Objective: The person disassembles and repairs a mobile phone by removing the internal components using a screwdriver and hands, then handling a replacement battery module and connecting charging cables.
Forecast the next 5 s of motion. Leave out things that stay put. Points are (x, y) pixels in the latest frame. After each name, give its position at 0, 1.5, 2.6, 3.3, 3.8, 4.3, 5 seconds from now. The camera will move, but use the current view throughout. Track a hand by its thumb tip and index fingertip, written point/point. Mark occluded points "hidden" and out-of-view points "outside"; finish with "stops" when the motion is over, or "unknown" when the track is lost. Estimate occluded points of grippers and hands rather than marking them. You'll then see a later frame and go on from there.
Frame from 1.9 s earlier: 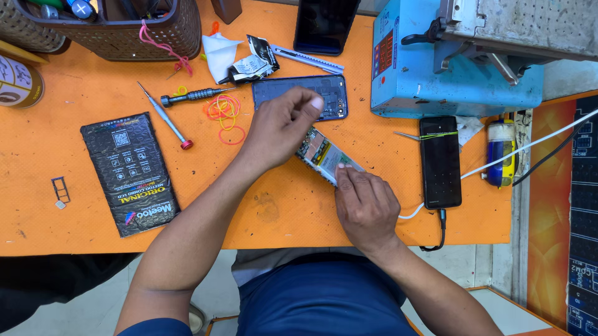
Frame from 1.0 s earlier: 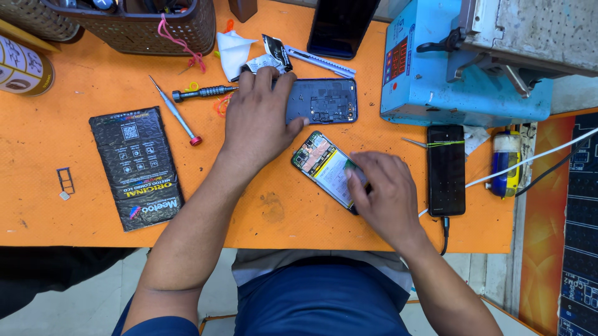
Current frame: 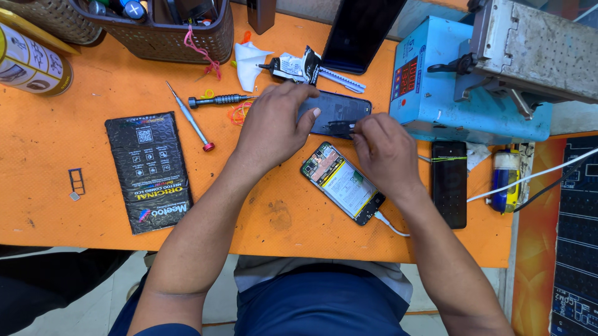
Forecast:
black motherboard cover plate: (343, 126) (328, 161) (328, 160) (331, 162) (324, 157) stops
left hand: (318, 111)/(313, 93) (308, 163)/(301, 147) (317, 181)/(308, 139) (314, 174)/(316, 144) (317, 190)/(317, 175) (315, 192)/(320, 159) (315, 191)/(323, 156)
right hand: (356, 134)/(360, 131) (327, 166)/(332, 140) (323, 178)/(331, 142) (323, 184)/(336, 148) (336, 189)/(334, 149) (333, 187)/(332, 146) (338, 177)/(334, 148)

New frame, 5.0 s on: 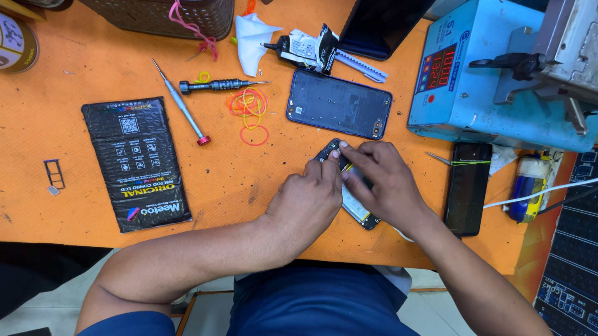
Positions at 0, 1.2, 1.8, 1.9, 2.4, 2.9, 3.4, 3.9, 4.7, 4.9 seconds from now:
opened phone with exposed battery: (353, 184) (352, 184) (350, 183) (350, 184) (350, 184) (353, 186) (352, 187) (344, 181) (352, 204) (351, 196)
dark gray precision screwdriver: (221, 85) (221, 85) (221, 85) (221, 85) (221, 85) (221, 85) (221, 85) (221, 85) (229, 86) (346, 89)
left hand: (319, 193)/(331, 155) (319, 191)/(328, 156) (318, 189)/(325, 157) (319, 188)/(326, 156) (315, 187)/(327, 151) (318, 185)/(320, 167) (318, 180)/(321, 165) (322, 188)/(322, 168) (326, 197)/(325, 189) (321, 201)/(320, 190)
right hand: (345, 179)/(344, 147) (343, 143)/(352, 149) (342, 142)/(351, 148) (342, 143)/(351, 148) (348, 148)/(352, 149) (349, 155)/(351, 152) (346, 167)/(350, 156) (344, 190)/(340, 162) (225, 103)/(232, 82) (324, 111)/(347, 67)

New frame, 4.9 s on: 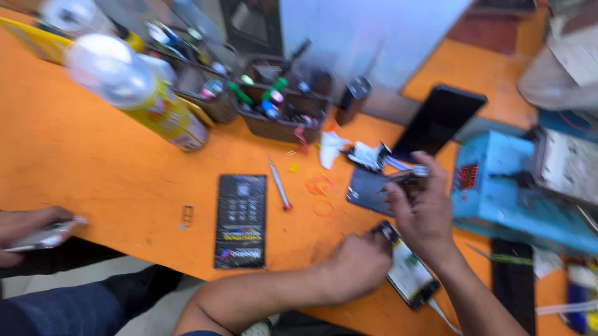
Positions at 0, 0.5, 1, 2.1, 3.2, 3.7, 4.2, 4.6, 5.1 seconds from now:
opened phone with exposed battery: (404, 266) (406, 259) (405, 259) (404, 253) stops
dark gray precision screwdriver: (402, 177) (437, 212) (433, 214) (443, 241) (441, 239) (413, 233) (425, 234) stops
left hand: (377, 266)/(376, 257) (375, 261)/(385, 234) (373, 262)/(384, 236) (372, 256)/(383, 231) stops
right hand: (385, 190)/(403, 163) (430, 211)/(464, 203) (425, 212)/(456, 203) (438, 233)/(464, 227) (439, 230)/(463, 225) (417, 237)/(428, 226) (414, 249)/(438, 223) (414, 235)/(433, 218) (411, 235)/(423, 224)

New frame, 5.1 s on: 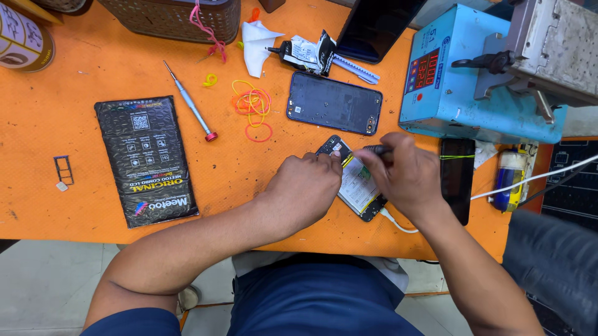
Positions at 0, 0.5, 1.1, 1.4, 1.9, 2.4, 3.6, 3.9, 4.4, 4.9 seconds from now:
dark gray precision screwdriver: (376, 149) (371, 146) (369, 108) (382, 124) (380, 134) (381, 135) (359, 134) (358, 132) (369, 127) (374, 114)
right hand: (361, 159)/(375, 145) (361, 157)/(379, 134) (354, 109)/(384, 84) (371, 121)/(405, 101) (370, 130)/(399, 117) (370, 131)/(398, 118) (345, 143)/(368, 122) (343, 139)/(366, 119) (350, 137)/(370, 113) (354, 118)/(384, 94)

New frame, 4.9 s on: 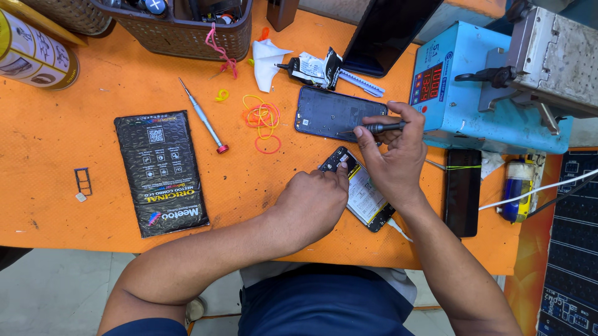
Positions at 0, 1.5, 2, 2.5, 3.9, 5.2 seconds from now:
dark gray precision screwdriver: (378, 127) (379, 161) (354, 159) (355, 160) (377, 122) (366, 152)
left hand: (328, 200)/(339, 165) (326, 172)/(321, 151) (330, 173)/(321, 151) (332, 173)/(321, 150) (311, 167)/(305, 158) (311, 171)/(306, 159)
right hand: (359, 130)/(388, 107) (366, 165)/(397, 146) (343, 169)/(353, 151) (342, 178)/(360, 151) (362, 125)/(395, 100) (354, 157)/(382, 133)

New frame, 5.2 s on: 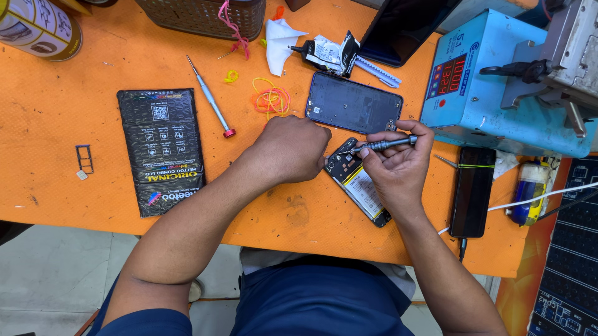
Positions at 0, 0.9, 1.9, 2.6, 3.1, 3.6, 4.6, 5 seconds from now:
dark gray precision screwdriver: (378, 145) (349, 158) (356, 152) (382, 114) (398, 132) (374, 154) (340, 167) (332, 167)
left hand: (320, 161)/(315, 149) (334, 177)/(314, 153) (333, 176)/(313, 152) (332, 176)/(311, 153) (328, 163)/(312, 152) (316, 153)/(313, 151) (321, 171)/(309, 154) (331, 173)/(314, 148)
right hand: (366, 149)/(398, 125) (342, 162)/(354, 146) (339, 159)/(362, 135) (365, 116)/(403, 92) (379, 132)/(417, 112) (355, 158)/(387, 136) (324, 172)/(347, 155) (334, 177)/(351, 159)

